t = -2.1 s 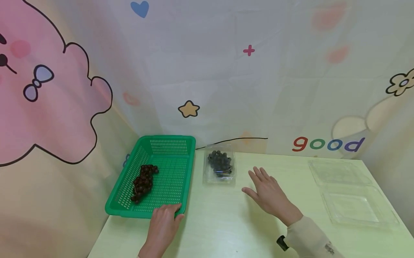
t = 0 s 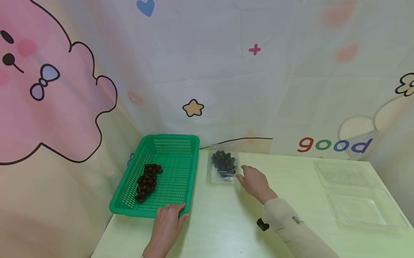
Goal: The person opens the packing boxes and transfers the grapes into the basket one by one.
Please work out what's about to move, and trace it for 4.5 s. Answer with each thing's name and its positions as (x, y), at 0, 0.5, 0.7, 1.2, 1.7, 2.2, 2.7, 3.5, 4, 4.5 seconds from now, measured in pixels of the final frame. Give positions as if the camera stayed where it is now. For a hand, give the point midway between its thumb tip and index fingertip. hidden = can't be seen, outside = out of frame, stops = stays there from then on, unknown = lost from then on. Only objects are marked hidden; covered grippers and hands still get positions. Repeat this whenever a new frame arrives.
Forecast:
clear plastic clamshell box of dark grapes: (223, 166) (223, 166) (223, 166) (223, 166) (223, 166) (224, 166) (226, 168) (226, 171) (227, 173) (227, 176)
right hand: (240, 169) (239, 168) (239, 169) (239, 170) (238, 173) (239, 176) (240, 179) (241, 183) (242, 186) (243, 189)

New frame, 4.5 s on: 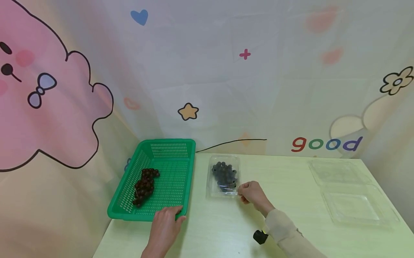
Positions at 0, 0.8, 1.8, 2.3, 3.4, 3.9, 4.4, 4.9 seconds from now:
clear plastic clamshell box of dark grapes: (224, 177) (223, 182) (223, 188) (222, 192) (221, 200) (221, 203) stops
left hand: (189, 207) (189, 207) (189, 207) (189, 206) (189, 206) (189, 206) (193, 203) (209, 210)
right hand: (240, 190) (240, 195) (239, 201) (239, 204) (239, 211) (239, 213) stops

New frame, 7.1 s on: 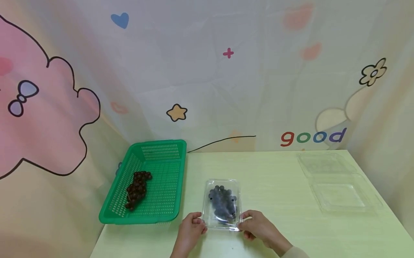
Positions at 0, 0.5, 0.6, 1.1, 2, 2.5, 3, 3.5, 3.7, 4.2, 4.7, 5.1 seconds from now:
clear plastic clamshell box of dark grapes: (222, 204) (226, 205) (226, 205) (232, 206) (241, 207) (245, 207) (248, 208) (251, 209) stops
left hand: (206, 213) (210, 214) (211, 215) (216, 216) (225, 217) (226, 215) (228, 212) (227, 209) (227, 207) (228, 204) stops
right hand: (238, 218) (242, 219) (243, 219) (249, 219) (258, 222) (260, 224) (260, 229) (258, 233) (256, 234) (251, 236) (250, 236) (256, 229)

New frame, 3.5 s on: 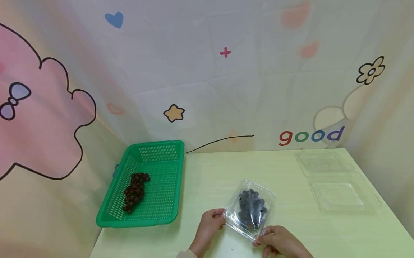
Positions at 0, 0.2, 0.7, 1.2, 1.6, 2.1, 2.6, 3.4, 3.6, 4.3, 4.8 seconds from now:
left hand: (227, 209) (226, 207) (227, 204) (226, 203) (226, 201) (226, 201) (226, 201) (225, 201) (225, 201) (224, 199) (223, 195)
right hand: (257, 233) (255, 234) (251, 237) (250, 236) (255, 229) (271, 211) (281, 199) (277, 202) (276, 202) (274, 205) (274, 210)

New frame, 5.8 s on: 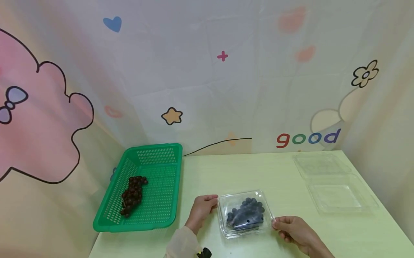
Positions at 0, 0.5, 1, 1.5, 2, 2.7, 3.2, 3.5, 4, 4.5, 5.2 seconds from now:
left hand: (220, 193) (220, 191) (220, 190) (219, 190) (217, 192) (215, 202) (217, 209) (218, 212) (220, 216) stops

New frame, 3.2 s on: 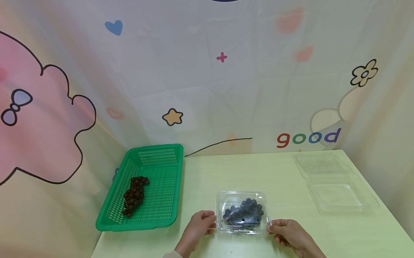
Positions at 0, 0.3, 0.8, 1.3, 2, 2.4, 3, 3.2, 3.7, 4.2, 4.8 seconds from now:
left hand: (217, 209) (218, 212) (221, 215) stops
right hand: (265, 222) (264, 223) (264, 222) (264, 222) (266, 219) (269, 213) (261, 209) (258, 209) (247, 209) (237, 212) (227, 213)

